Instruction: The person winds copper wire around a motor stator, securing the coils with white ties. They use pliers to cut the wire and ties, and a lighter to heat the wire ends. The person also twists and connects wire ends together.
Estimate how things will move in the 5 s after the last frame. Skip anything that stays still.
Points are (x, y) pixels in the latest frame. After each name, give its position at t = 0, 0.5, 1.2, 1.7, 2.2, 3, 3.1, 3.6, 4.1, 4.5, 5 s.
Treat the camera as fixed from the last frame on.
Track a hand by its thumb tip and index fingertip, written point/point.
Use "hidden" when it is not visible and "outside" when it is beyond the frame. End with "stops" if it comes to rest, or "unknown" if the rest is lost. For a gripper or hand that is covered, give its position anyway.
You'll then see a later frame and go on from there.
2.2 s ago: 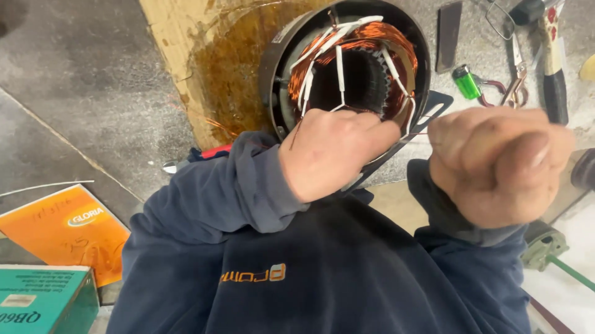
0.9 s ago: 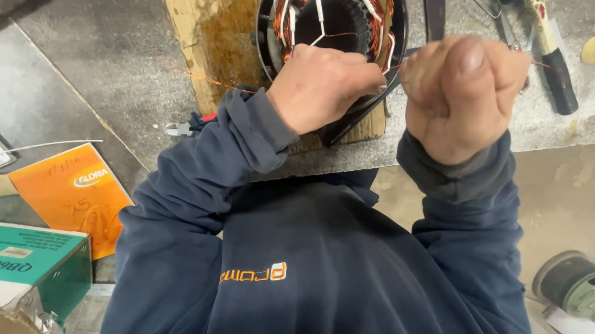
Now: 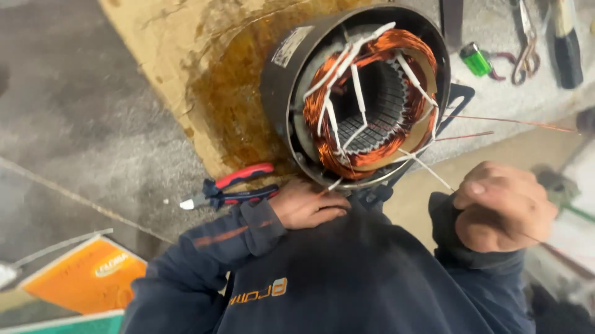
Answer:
white-sleeved copper lead wire: (428, 170) (433, 170) (440, 171) (410, 168) (379, 151) (371, 159) (370, 158) (374, 157) (383, 157) (381, 165) (378, 157)
left hand: (338, 215)/(346, 204) (328, 199)/(336, 183) (337, 202)/(343, 192) (358, 246)/(363, 235) (365, 171)/(381, 163) (354, 161)/(351, 161) (335, 158)/(328, 158) (341, 216)/(356, 209) (336, 151)/(354, 142) (331, 135)/(341, 133) (355, 187)/(368, 183)
right hand: (477, 222)/(471, 186) (520, 237)/(502, 211) (434, 160)/(448, 155) (423, 164)/(427, 161) (408, 161)/(418, 162) (397, 179)/(404, 174) (397, 179)/(404, 174) (387, 187)/(411, 173) (384, 179)/(415, 172) (404, 185)/(419, 181) (416, 179)/(431, 178)

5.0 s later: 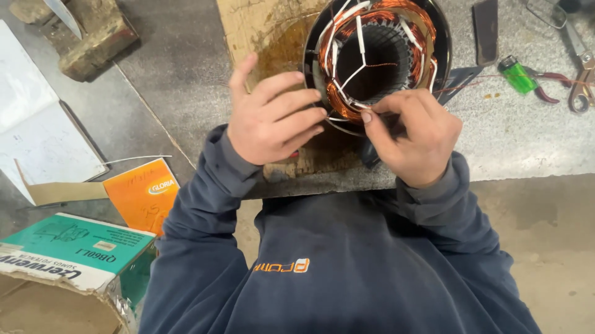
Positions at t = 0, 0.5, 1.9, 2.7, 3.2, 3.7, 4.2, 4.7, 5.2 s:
motor stator with copper windings: (376, 61) (376, 61) (376, 61) (376, 61) (337, 77) (351, 63) (361, 63) (353, 77) (360, 74)
white-sleeved copper lead wire: (346, 100) (338, 94) (327, 90) (327, 90) hidden hidden hidden hidden hidden
left hand: (315, 123)/(319, 112) (321, 98)/(314, 89) (336, 123)/(340, 113) (281, 152)/(279, 134) (297, 145)/(269, 95) (277, 104)/(271, 85) (278, 127)/(277, 97) (277, 126)/(282, 95) (274, 129)/(289, 98)
right hand: (370, 110)/(382, 106) (363, 104)/(375, 105) (367, 119)/(373, 102) (413, 218)/(414, 224) (410, 127)/(432, 91) (396, 121)/(416, 117) (389, 150)/(402, 141) (363, 161)/(380, 133) (452, 204)/(472, 194)

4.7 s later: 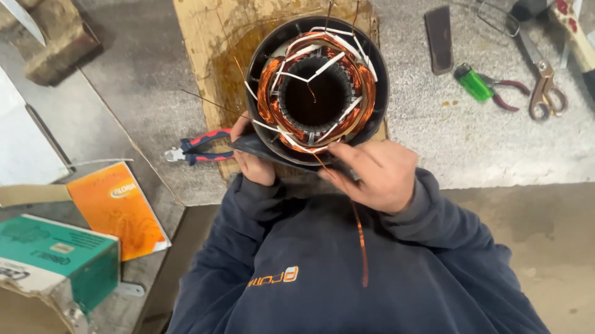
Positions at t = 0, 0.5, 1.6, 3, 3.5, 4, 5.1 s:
motor stator with copper windings: (316, 93) (322, 91) (310, 56) stops
long white insulating sleeve: (100, 161) (100, 161) (100, 161) hidden hidden hidden (342, 188)
left hand: (242, 142)/(248, 111) (238, 145)/(253, 114) (311, 161)/(313, 152) (253, 267)/(265, 251) unknown
right hand: (322, 173)/(335, 146) (405, 213)/(421, 203) (335, 137)/(337, 130) (367, 114)/(376, 106) (384, 114)/(391, 112) (346, 151)/(351, 150) (377, 184)/(369, 180)

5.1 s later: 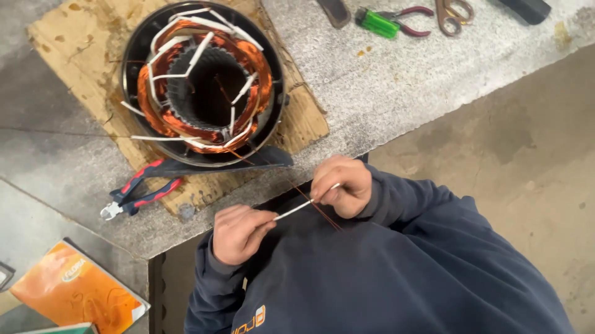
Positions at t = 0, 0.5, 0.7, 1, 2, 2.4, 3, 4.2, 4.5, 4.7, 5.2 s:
long white insulating sleeve: (302, 205) (295, 216) (292, 223) (386, 172) (253, 182) (251, 188) (238, 188) (229, 194) (232, 193) (235, 192) (246, 193)
left hand: (276, 225)/(271, 218) (284, 216)/(275, 209) (275, 216)/(271, 208) (254, 217)/(248, 211) (261, 193)/(265, 184) (238, 170)/(235, 156) (238, 163)/(238, 150) (229, 162)/(224, 161) (229, 162)/(225, 161) (230, 162)/(228, 162) (231, 162)/(229, 157)
right hand: (327, 199)/(318, 196) (293, 214)/(292, 204) (297, 203)/(300, 197) (377, 162)/(368, 151) (272, 155)/(260, 153) (266, 159)/(258, 153) (257, 155)/(252, 150) (288, 152)/(288, 150) (285, 152)/(288, 150) (281, 152)/(283, 147) (279, 156)/(283, 151)

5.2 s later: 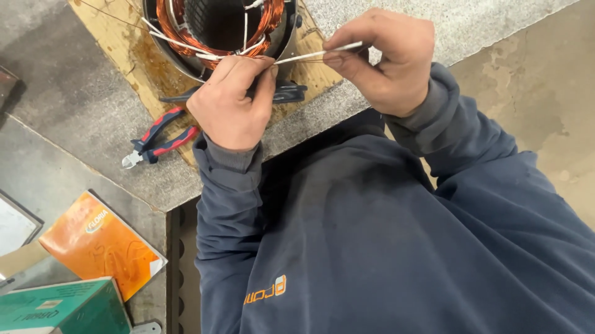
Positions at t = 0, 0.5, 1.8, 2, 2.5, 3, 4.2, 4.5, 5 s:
red and blue cutting pliers: (156, 141) (156, 141) (156, 141) (147, 144) (170, 110) (173, 175) (146, 139) (124, 159) (66, 156)
long white insulating sleeve: (305, 57) (305, 57) (255, 194) (209, 198) (156, 184) (164, 191) (171, 201) (193, 197) (262, 186)
left hand: (270, 66)/(268, 58) (271, 68)/(266, 58) (264, 200)/(263, 199) (217, 206)/(213, 203) (163, 200)/(162, 194) (166, 207)/(174, 197) (174, 204)/(176, 194) (200, 191)/(194, 184) (270, 202)/(267, 195)
right hand: (329, 51)/(335, 42) (332, 51)/(334, 41) (250, 186)/(227, 194) (201, 152)/(150, 149) (202, 148)/(176, 132) (198, 159)/(153, 155) (188, 114)/(153, 106) (198, 135)/(153, 115) (275, 193)/(258, 180)

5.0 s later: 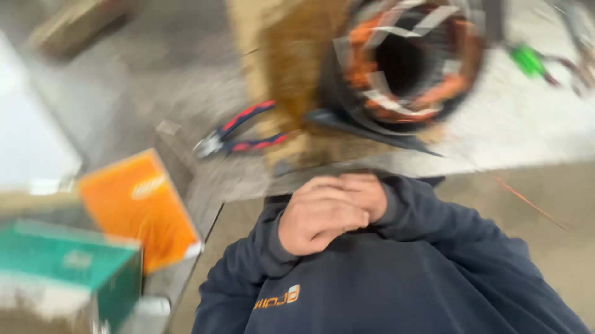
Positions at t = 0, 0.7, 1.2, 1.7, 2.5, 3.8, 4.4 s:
long white insulating sleeve: (335, 208) (416, 236) (527, 271) (533, 247) (536, 277) (533, 259) (508, 273)
left hand: (352, 227)/(358, 221) (442, 194)/(471, 190) (438, 200)/(495, 201) (461, 195)/(506, 198) (451, 211)/(465, 214) stops
right hand: (333, 218)/(326, 200) (390, 206)/(393, 199) (486, 237)/(491, 223) (492, 235)/(487, 219) (502, 258)/(501, 233) (503, 252)/(493, 227) (457, 214)/(471, 221)

